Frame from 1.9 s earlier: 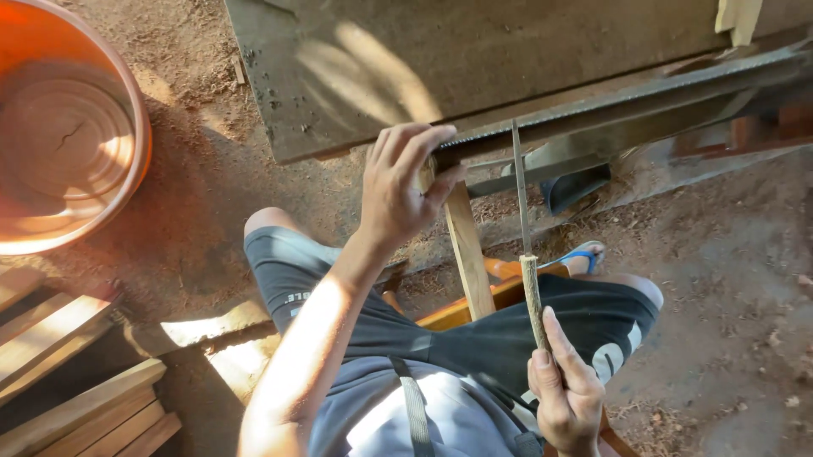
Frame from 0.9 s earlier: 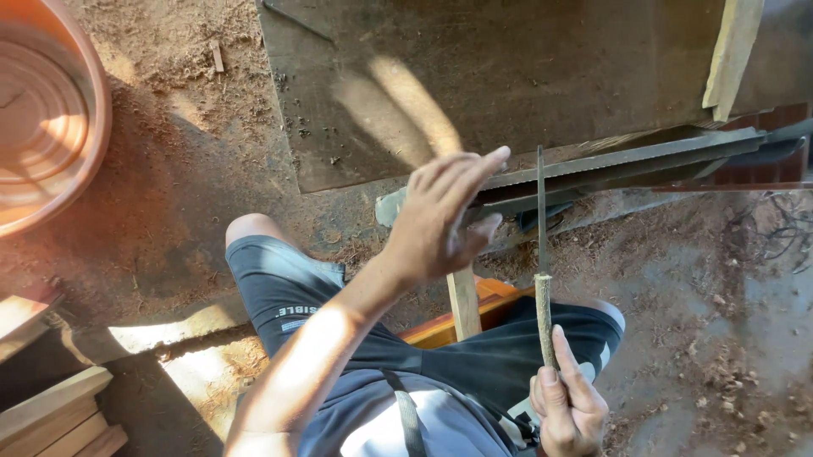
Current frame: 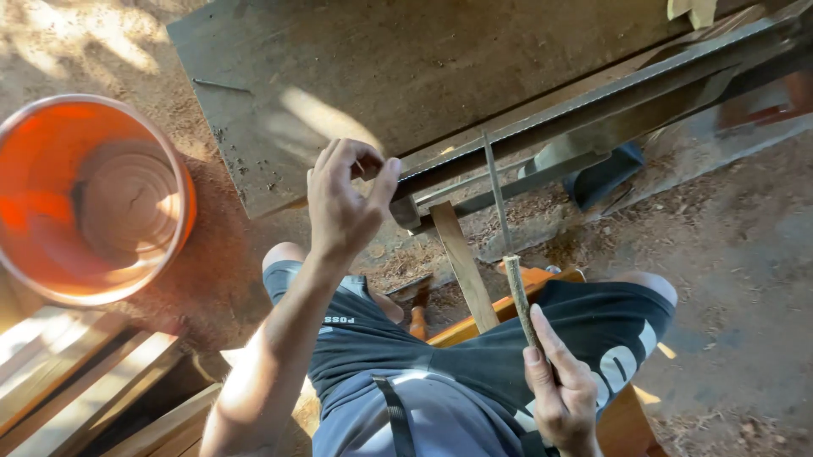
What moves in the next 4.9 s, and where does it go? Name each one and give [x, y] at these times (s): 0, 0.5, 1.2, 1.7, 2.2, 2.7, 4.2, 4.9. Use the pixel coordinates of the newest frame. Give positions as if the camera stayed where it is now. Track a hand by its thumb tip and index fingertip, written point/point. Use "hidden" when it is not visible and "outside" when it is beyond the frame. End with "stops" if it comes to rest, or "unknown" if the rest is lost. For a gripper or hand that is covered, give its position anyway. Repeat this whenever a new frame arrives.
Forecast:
metal file with wooden handle: [508, 249] [522, 253] [523, 258] [474, 254] [461, 254] [464, 266] [452, 246] [462, 282]
left hand: [394, 164]/[376, 163] [413, 209]/[389, 175] [421, 208]/[398, 177] [426, 151]/[423, 146] [423, 149]/[424, 142] [426, 160]/[424, 154] [416, 137]/[414, 133] [428, 172]/[423, 167]
right hand: [532, 351]/[536, 309] [543, 351]/[549, 314] [544, 356]/[553, 319] [514, 356]/[515, 312] [501, 356]/[505, 314] [509, 377]/[511, 332] [491, 353]/[495, 309] [504, 389]/[505, 345]

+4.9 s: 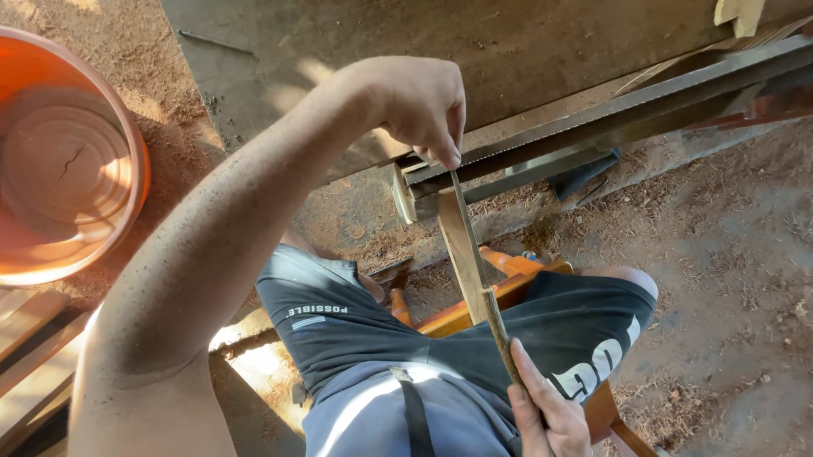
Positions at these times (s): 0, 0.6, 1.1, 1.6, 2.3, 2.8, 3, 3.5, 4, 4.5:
metal file with wooden handle: [484, 282] [478, 223] [485, 261] [498, 236] [483, 273] [466, 205] [486, 237] [490, 265] [478, 224] [494, 272]
left hand: [456, 165]/[447, 158] [454, 91]/[441, 81] [457, 141]/[448, 135] [466, 96]/[457, 86] [452, 155]/[445, 148] [441, 76]/[434, 66] [458, 109]/[448, 98] [461, 145]/[456, 138] [448, 100]/[441, 95] [463, 151]/[457, 144]
right hand: [517, 386]/[521, 345] [505, 335]/[514, 288] [515, 371]/[517, 325] [522, 350]/[531, 305] [517, 379]/[520, 336] [495, 315]/[501, 271] [516, 349]/[523, 303] [524, 377]/[528, 334] [510, 334]/[515, 287] [529, 384]/[535, 340]

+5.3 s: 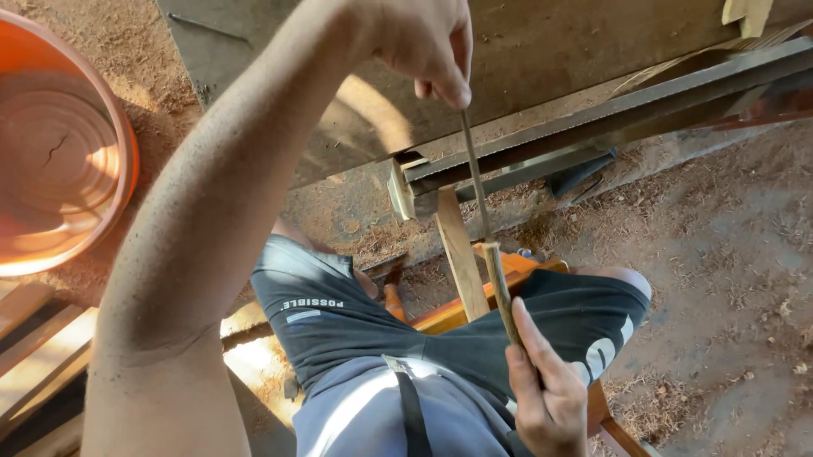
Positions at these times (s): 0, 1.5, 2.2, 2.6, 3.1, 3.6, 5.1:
metal file with wooden handle: [488, 236] [474, 230] [491, 281] [473, 223] [486, 237] [488, 265] [486, 240]
left hand: [468, 94]/[458, 88] [445, 102]/[438, 94] [464, 158]/[457, 156] [446, 95]/[438, 86] [461, 106]/[453, 96] [462, 141]/[454, 139] [462, 110]/[457, 101]
right hand: [516, 348]/[522, 304] [503, 338]/[507, 293] [518, 388]/[524, 345] [501, 334]/[507, 289] [509, 347]/[516, 303] [521, 374]/[521, 329] [514, 349]/[520, 305]

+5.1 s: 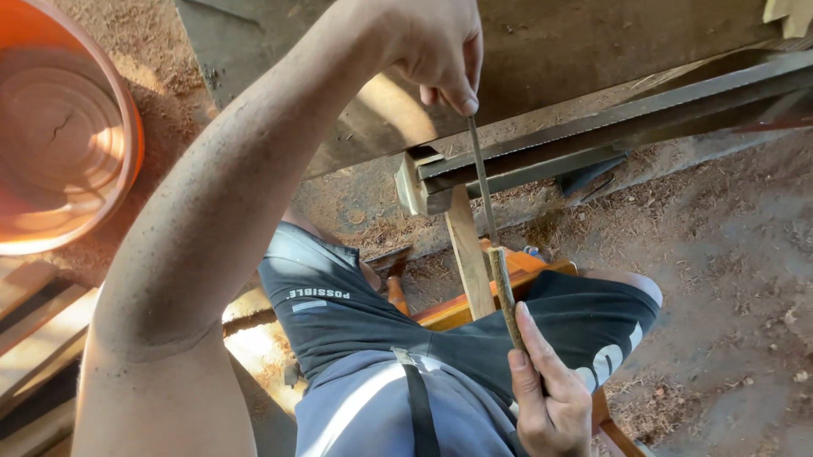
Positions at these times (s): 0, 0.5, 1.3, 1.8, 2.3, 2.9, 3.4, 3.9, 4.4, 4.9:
metal file with wooden handle: [493, 241] [484, 209] [608, 242] [591, 261] [582, 273] [559, 275] [534, 256] [548, 275] [531, 252] [495, 248]
right hand: [516, 354]/[525, 309] [509, 323]/[518, 276] [587, 358]/[604, 315] [581, 369]/[593, 331] [574, 377]/[585, 337] [563, 377]/[573, 337] [559, 358]/[564, 316] [566, 372]/[572, 333] [553, 357]/[558, 315] [522, 352]/[527, 308]

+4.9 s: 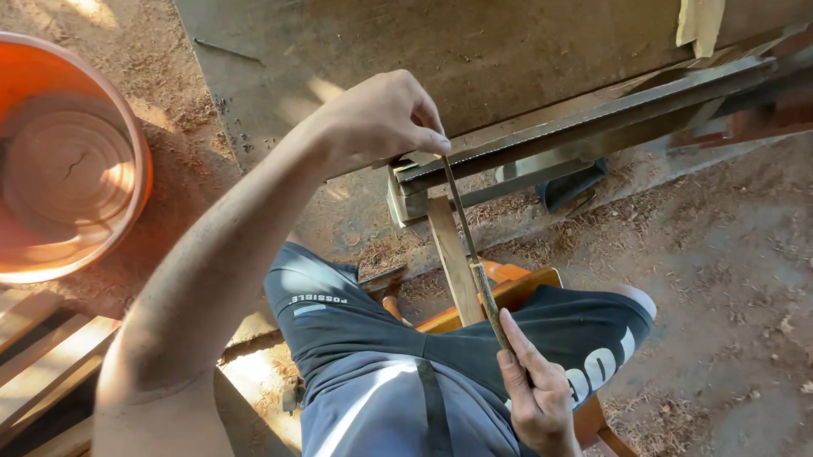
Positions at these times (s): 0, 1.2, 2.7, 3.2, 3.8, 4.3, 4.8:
metal file with wooden handle: [474, 256] [452, 188] [475, 250] [474, 248] [477, 257] [463, 209] [485, 278]
left hand: [448, 141]/[446, 135] [432, 75]/[425, 67] [456, 130]/[450, 121] [450, 133]/[445, 127] [453, 139]/[446, 133] [437, 95]/[430, 85] [454, 162]/[452, 153]
right hand: [506, 354]/[509, 313] [482, 296]/[487, 254] [502, 358]/[508, 316] [502, 356]/[506, 313] [510, 366]/[513, 322] [489, 312]/[494, 270] [515, 385]/[520, 342]

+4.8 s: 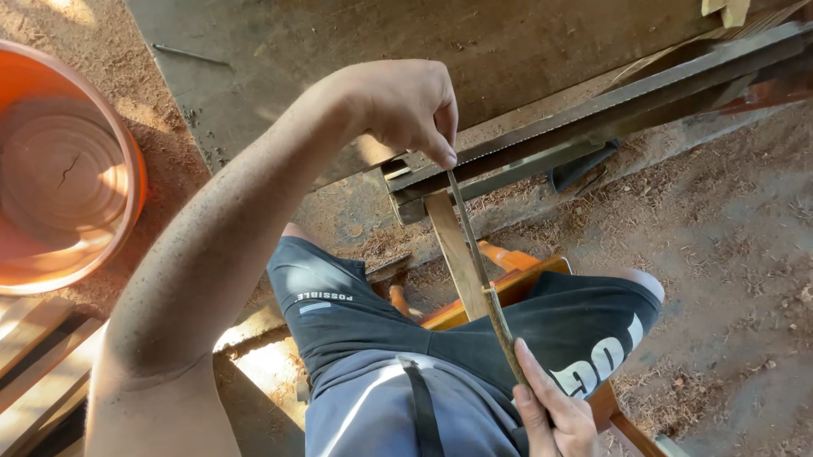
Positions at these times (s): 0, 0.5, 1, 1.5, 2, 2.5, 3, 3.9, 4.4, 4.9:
metal file with wooden handle: [486, 282] [459, 209] [539, 251] [522, 261] [528, 266] [559, 264] [561, 268] [500, 266] [480, 258] [475, 261]
left hand: [450, 162]/[448, 152] [426, 89]/[416, 78] [445, 193]/[435, 159] [453, 191]/[445, 155] [446, 192]/[424, 150] [455, 208]/[424, 162] [462, 208]/[436, 151] [436, 149]/[428, 130] [447, 140]/[443, 131] [444, 147]/[439, 137]
right hand: [521, 386]/[524, 343] [490, 311]/[494, 269] [550, 358]/[558, 318] [544, 361]/[551, 323] [547, 373]/[551, 334] [568, 384]/[579, 336] [568, 390]/[579, 343] [526, 374]/[531, 332] [508, 359]/[512, 318] [509, 364]/[512, 321]

